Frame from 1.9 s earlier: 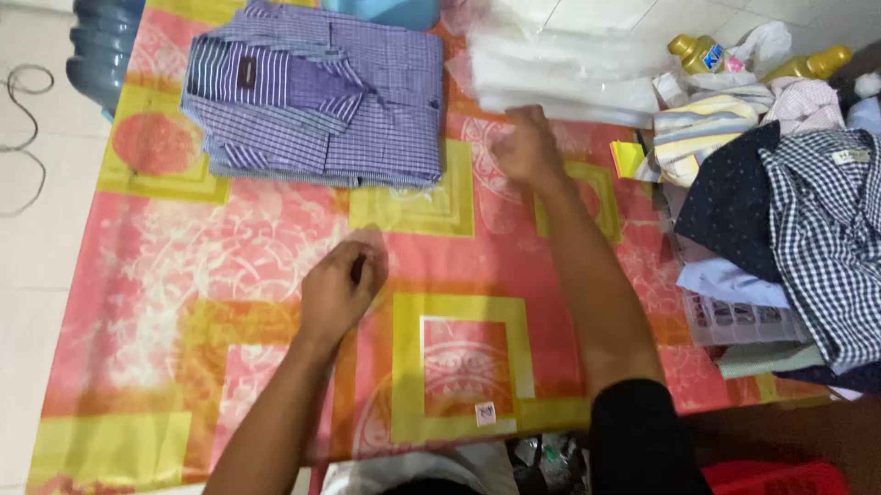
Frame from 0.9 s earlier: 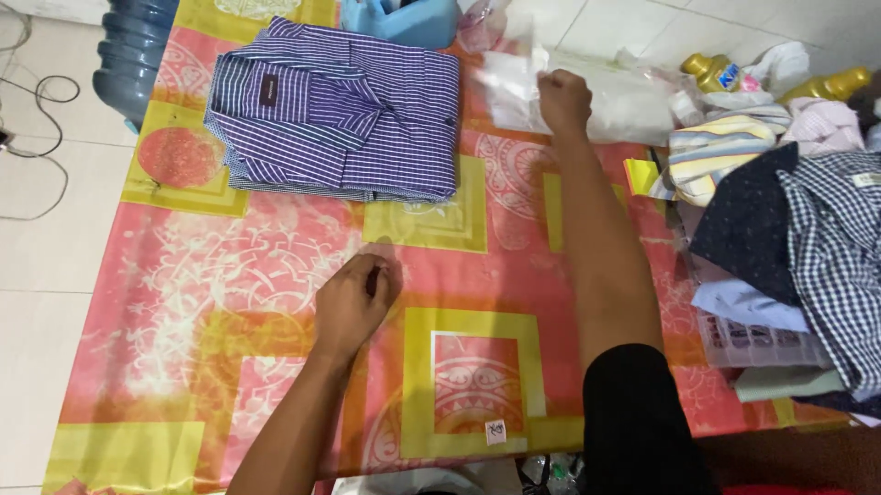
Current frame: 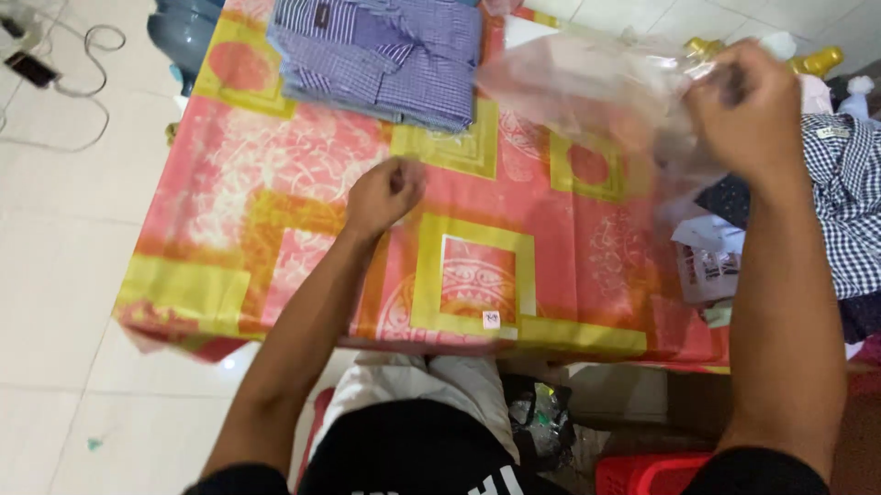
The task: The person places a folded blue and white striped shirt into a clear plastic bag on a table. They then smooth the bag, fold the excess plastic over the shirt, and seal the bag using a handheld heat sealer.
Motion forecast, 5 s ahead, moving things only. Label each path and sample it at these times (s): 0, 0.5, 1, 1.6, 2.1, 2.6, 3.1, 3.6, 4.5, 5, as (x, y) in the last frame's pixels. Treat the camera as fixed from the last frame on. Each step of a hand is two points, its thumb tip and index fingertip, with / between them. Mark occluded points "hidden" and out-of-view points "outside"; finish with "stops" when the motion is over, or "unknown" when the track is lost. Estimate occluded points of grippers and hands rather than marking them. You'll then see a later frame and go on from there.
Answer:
clear plastic bag: (599, 96) (570, 222) (580, 205) (561, 200) (520, 181) (532, 178) (566, 195) (450, 195) (351, 163) (393, 181)
clear plastic bag: hidden hidden hidden hidden hidden hidden (677, 238) (763, 156) (624, 38) (607, 77)
left hand: (419, 179)/(406, 184) (487, 142)/(496, 133) (471, 98)/(474, 108) (375, 87)/(355, 120) (370, 101)/(381, 91) (336, 101)/(366, 40) (504, 224)/(518, 195) (338, 194)/(350, 152) (312, 231)/(306, 205) (366, 251)/(347, 237)
right hand: (699, 86)/(711, 80) (657, 279)/(646, 274) (752, 267)/(737, 251) (786, 246)/(847, 220) (580, 298)/(623, 211) (728, 213)/(719, 220) (702, 203)/(696, 203) (846, 160)/(862, 161) (626, 29)/(663, 3) (508, 215)/(508, 168)

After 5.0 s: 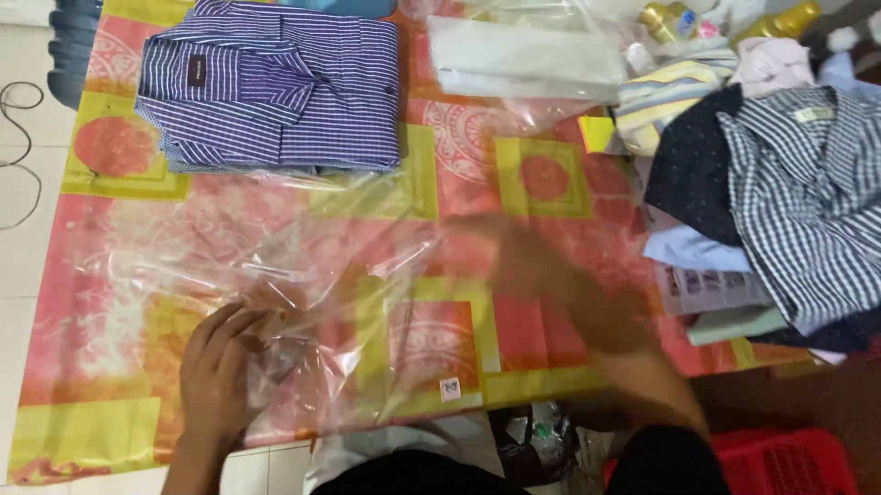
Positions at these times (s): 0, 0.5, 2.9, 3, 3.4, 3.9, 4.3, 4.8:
clear plastic bag: (296, 289) (330, 376) (324, 272) (278, 290) (266, 270) (263, 276) (271, 270) (267, 259)
left hand: (289, 359)/(265, 346) (415, 398)/(401, 396) unknown
right hand: (447, 283)/(440, 227) (454, 405)/(476, 365) (483, 267)/(489, 266) (463, 258)/(471, 256) (450, 256)/(450, 250) (447, 265)/(449, 261) (443, 271)/(450, 272) (454, 269)/(466, 264)

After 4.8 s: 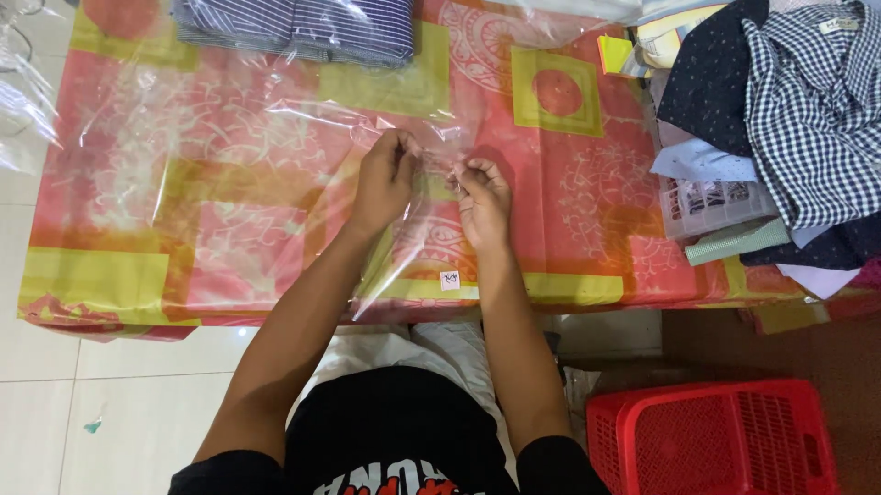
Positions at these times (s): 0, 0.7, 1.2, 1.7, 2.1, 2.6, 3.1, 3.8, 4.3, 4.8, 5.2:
clear plastic bag: (275, 131) (339, 156) (369, 145) (342, 125) (318, 140) (292, 114) (244, 137) (159, 179) (260, 152) (252, 138) (314, 172)
left hand: (414, 153)/(416, 149) (314, 114)/(300, 102) (283, 122)/(279, 107) (207, 65)/(188, 30) (208, 80)/(185, 107) (148, 11)/outside (23, 20)/(10, 1) (295, 254)/(257, 185) (133, 181)/(128, 148) (247, 193)/(254, 146) (348, 328)/(370, 304)
right hand: (459, 168)/(472, 164) (506, 176)/(518, 158) (529, 170)/(539, 150) (544, 111)/(548, 95) (507, 85)/(497, 71) (467, 11)/(459, 24) unknown

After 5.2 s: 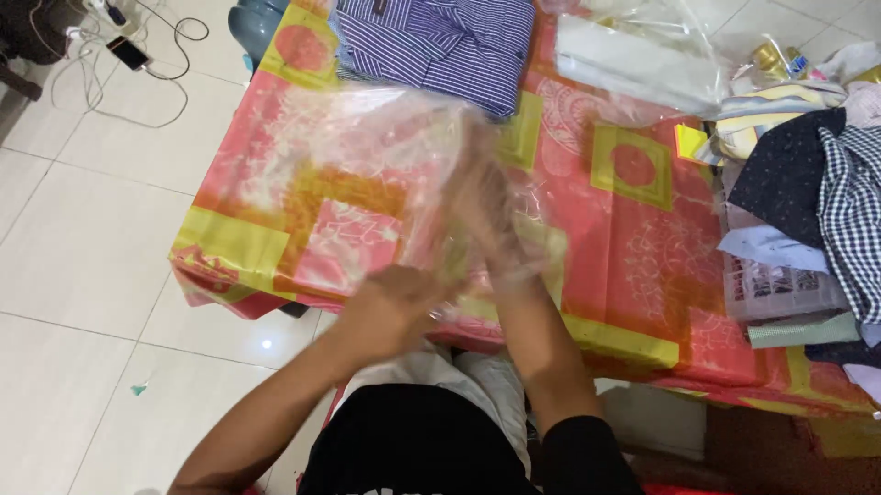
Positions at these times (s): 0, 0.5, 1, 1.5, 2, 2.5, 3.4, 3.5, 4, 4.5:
clear plastic bag: (427, 179) (444, 218) (390, 165) (366, 170) (429, 170) (454, 177) (461, 194) stops
left hand: (436, 307)/(458, 290) (341, 192)/(362, 184) (288, 107)/(268, 91) (305, 166)/(308, 173) (349, 161)/(356, 139) (380, 82)/(377, 97) (401, 113)/(406, 111) (399, 110)/(402, 108) (381, 104)/(385, 125) (398, 109)/(394, 103)
right hand: (439, 166)/(472, 124) (428, 214)/(454, 133) (489, 231)/(526, 178) (546, 188)/(556, 170) (543, 147)/(550, 145) (525, 154)/(523, 148) (544, 156)/(549, 153) (547, 154)/(550, 149) (560, 147)/(557, 143) (552, 152)/(552, 154)

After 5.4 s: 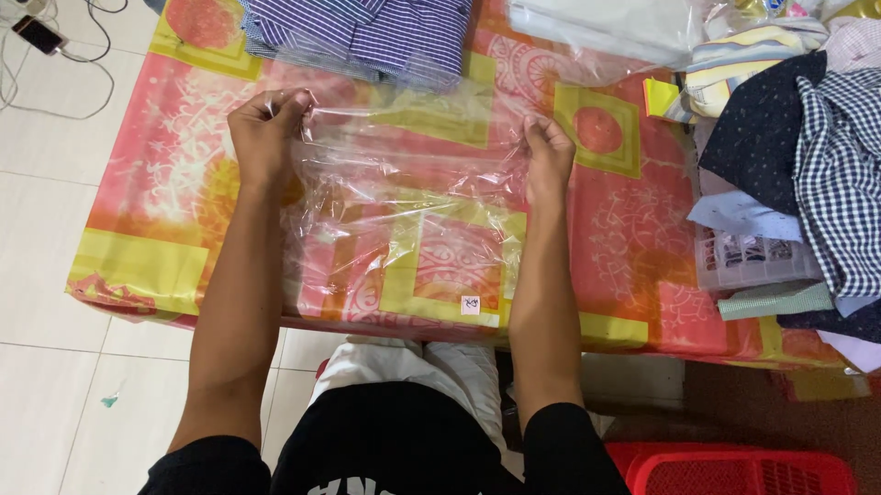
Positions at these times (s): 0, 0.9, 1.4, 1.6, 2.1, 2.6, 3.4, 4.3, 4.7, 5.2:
clear plastic bag: (406, 193) (409, 191) (406, 191) (406, 192) (408, 192) (407, 192) (409, 193) (381, 170) (383, 165) (316, 159)
left hand: (307, 94)/(307, 108) (277, 78)/(289, 127) (288, 94)/(295, 83) (302, 107)/(301, 77) (292, 83)/(289, 116) (295, 108)/(297, 95) (282, 81)/(283, 120) (227, 79)/(226, 68) (242, 81)/(235, 92) (135, 75)/(95, 86)
right hand: (529, 118)/(525, 118) (548, 112)/(539, 136) (537, 130)/(540, 120) (532, 123)/(521, 114) (549, 114)/(539, 134) (511, 132)/(515, 128) (551, 113)/(544, 132) (543, 129)/(563, 89) (540, 135)/(549, 112) (497, 192)/(517, 118)

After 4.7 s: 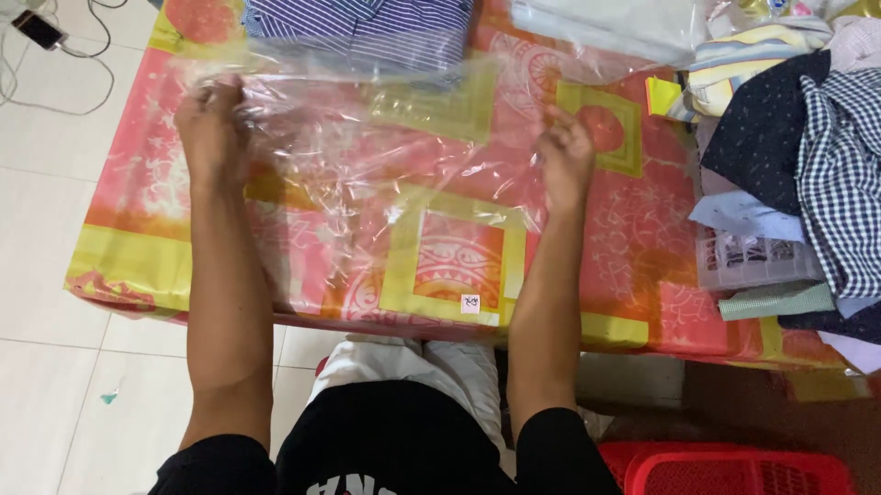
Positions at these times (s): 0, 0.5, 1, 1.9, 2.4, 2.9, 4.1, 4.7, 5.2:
clear plastic bag: (379, 165) (311, 160) (297, 145) (322, 145) (314, 148) (361, 89) (370, 173) (273, 227) (236, 174)
left hand: (236, 81)/(230, 93) (128, 75)/(88, 87) (384, 266)/(360, 213) (259, 225)/(257, 223) (229, 209)/(231, 213) (305, 212)/(309, 195) (277, 265)/(272, 246) (109, 382)/(124, 394) (147, 267)/(165, 270)
right hand: (536, 135)/(546, 112) (493, 192)/(514, 117) (487, 177)/(469, 141) (502, 124)/(507, 121) (472, 141)/(470, 137) (470, 196)/(462, 191) (560, 183)/(557, 166) (454, 226)/(441, 195) (403, 85)/(399, 84)

